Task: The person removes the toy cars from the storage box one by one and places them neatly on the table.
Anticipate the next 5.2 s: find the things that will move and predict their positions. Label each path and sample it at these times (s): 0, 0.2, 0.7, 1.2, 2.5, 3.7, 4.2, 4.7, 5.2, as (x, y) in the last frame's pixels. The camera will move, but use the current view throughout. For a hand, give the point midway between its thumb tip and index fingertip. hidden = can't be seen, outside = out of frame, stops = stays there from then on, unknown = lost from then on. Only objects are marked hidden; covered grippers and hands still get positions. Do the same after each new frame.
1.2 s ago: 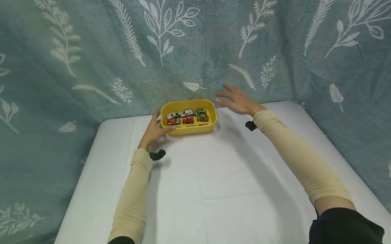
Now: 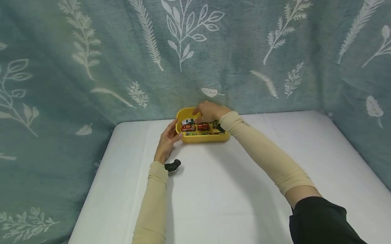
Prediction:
white and dark green toy car: (188, 122) (188, 122) (188, 122) (188, 122) (190, 113) (230, 104) (241, 112) (244, 119) (244, 120)
right hand: (198, 119) (199, 118) (195, 119) (195, 121) (198, 113) (238, 106) (248, 113) (251, 118) (250, 119)

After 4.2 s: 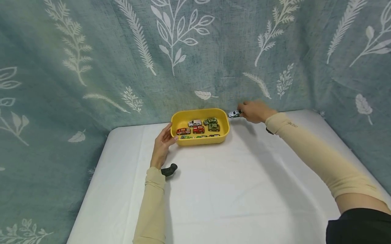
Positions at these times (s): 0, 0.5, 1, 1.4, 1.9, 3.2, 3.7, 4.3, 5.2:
white and dark green toy car: (235, 114) (238, 120) stops
right hand: (242, 114) (245, 119) (245, 120) (245, 121) (245, 120) (191, 127) (190, 129) (191, 131) (189, 126)

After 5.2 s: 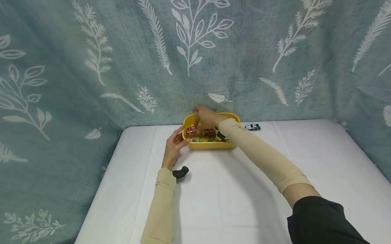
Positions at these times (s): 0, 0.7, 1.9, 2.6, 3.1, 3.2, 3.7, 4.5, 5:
red and orange toy race car: (192, 129) (217, 119) (255, 134) stops
right hand: (200, 129) (225, 118) (261, 133) (260, 135) (260, 135) (260, 135) (260, 127) (207, 129) (203, 139)

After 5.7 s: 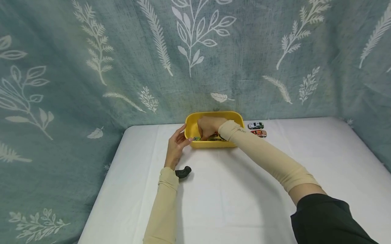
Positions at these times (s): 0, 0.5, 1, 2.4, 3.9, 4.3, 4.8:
lime green and blue toy car: (199, 139) (198, 139) (198, 134) (253, 122) (260, 142) stops
right hand: (207, 141) (209, 138) (210, 136) (264, 127) (267, 142) (265, 141) (241, 120)

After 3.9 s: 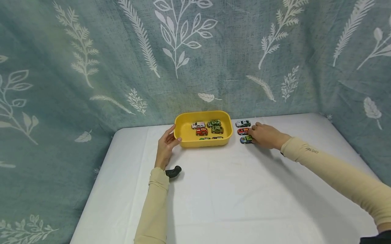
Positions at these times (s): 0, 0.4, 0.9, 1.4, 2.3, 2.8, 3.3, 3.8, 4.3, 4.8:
white toy car with markings: (198, 125) (198, 125) (198, 125) (198, 125) (198, 125) (197, 125) (198, 125) (196, 119) (213, 112) (243, 113)
right hand: (254, 139) (252, 138) (228, 118) (209, 121) (203, 123) (205, 125) (205, 123) (205, 118) (221, 112) (250, 113)

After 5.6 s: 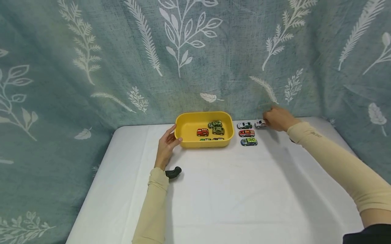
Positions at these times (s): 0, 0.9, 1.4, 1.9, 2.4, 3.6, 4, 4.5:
red toy fire truck: (203, 132) (203, 132) (203, 132) (203, 132) (203, 132) (203, 132) (204, 129) (204, 120)
right hand: (268, 123) (269, 125) (266, 124) (231, 115) (207, 128) (210, 132) (210, 128) (210, 119)

